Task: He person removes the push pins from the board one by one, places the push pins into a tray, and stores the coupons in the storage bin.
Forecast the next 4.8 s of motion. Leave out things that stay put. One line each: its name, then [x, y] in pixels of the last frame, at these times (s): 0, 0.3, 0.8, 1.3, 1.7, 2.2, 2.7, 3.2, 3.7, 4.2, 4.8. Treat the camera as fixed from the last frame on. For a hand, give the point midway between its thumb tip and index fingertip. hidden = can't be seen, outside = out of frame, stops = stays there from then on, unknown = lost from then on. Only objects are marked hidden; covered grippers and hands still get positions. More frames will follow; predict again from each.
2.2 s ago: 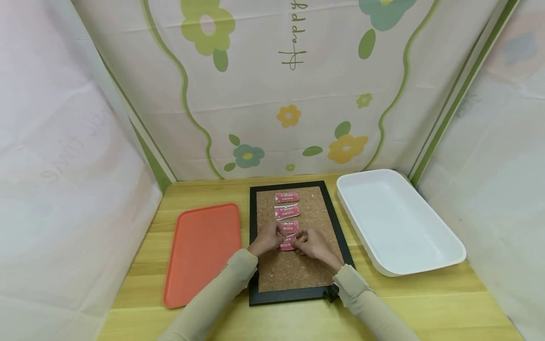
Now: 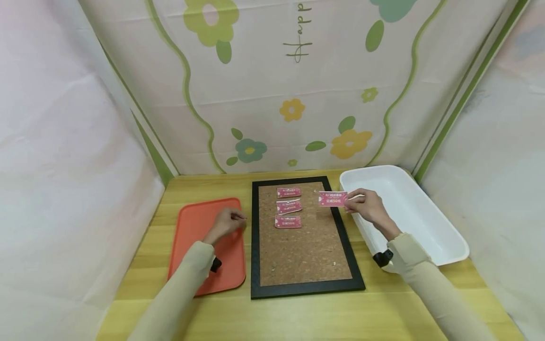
pink coupon: [332, 199] [345, 196] [362, 189] [366, 193] [366, 196] stops
small push pin: [246, 219] [237, 220] [227, 218] [224, 219] stops
left hand: [244, 222] [235, 220] [224, 219] [222, 221] [222, 220] [222, 221] [222, 221] [222, 221] [219, 219] [227, 211] [240, 209]
right hand: [348, 201] [361, 198] [377, 192] [381, 195] [382, 199] [380, 201] [382, 200] [387, 199] [383, 197] [367, 193] [350, 195]

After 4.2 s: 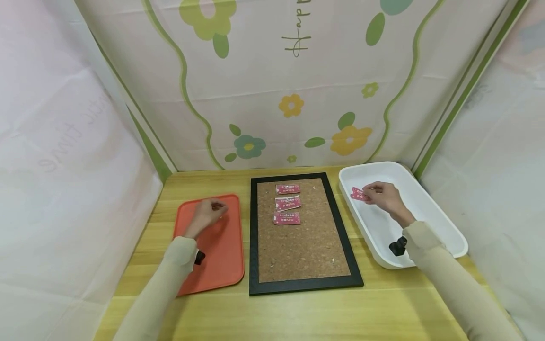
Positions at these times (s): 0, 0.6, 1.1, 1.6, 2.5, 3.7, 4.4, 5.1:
left hand: [226, 208] [238, 206] [250, 212] [259, 212] [276, 214] [286, 213] stops
right hand: [367, 190] [349, 192] [331, 202] [321, 210] [308, 220] [304, 217] [301, 217] [299, 217]

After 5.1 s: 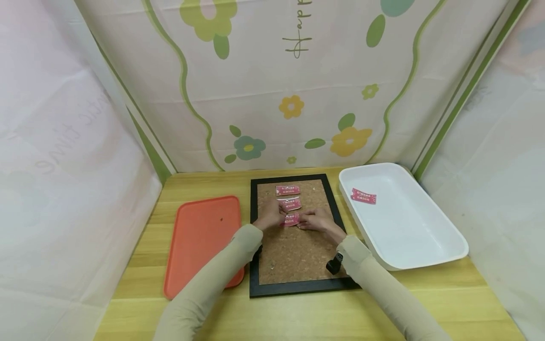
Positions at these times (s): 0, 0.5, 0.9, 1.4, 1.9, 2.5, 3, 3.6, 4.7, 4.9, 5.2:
pink coupon: [289, 220] [289, 219] [289, 219] [289, 220] [289, 219] [290, 220] [294, 219] [310, 206] [349, 194] [355, 194] [362, 195]
small push pin: [285, 214] [285, 214] [286, 213] [286, 214] [287, 215] [287, 215] [287, 214] [278, 211] [245, 204] [240, 205] [233, 208]
left hand: [285, 217] [286, 218] [287, 219] [287, 218] [287, 218] [287, 218] [286, 216] [277, 212] [242, 206] [237, 206] [231, 208]
right hand: [299, 218] [299, 219] [298, 219] [299, 221] [299, 221] [300, 220] [306, 218] [324, 206] [365, 194] [372, 194] [378, 195]

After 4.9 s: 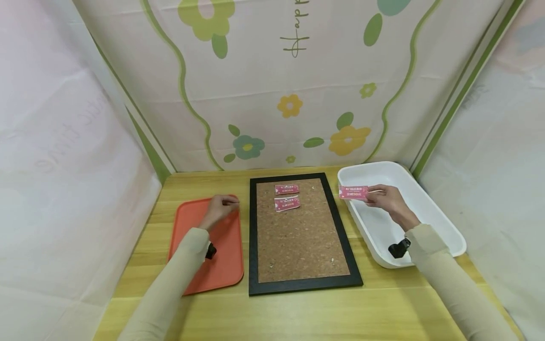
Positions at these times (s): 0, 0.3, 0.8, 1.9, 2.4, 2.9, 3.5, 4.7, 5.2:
pink coupon: [353, 192] [360, 193] [369, 196] [366, 203] stops
small push pin: [238, 204] [232, 207] [226, 209] [221, 214] stops
left hand: [236, 205] [230, 207] [224, 210] [220, 215] [219, 215] [218, 211] [227, 202] [265, 199] [275, 201]
right hand: [370, 192] [377, 194] [387, 198] [382, 204] [387, 205] [388, 199] [368, 191] [320, 199] [314, 204]

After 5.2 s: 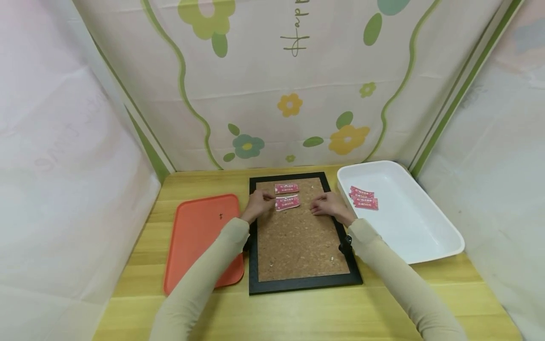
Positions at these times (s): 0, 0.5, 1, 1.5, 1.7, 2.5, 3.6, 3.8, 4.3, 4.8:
left hand: [275, 200] [281, 199] [283, 197] stops
right hand: [313, 203] [307, 203] [301, 202] stops

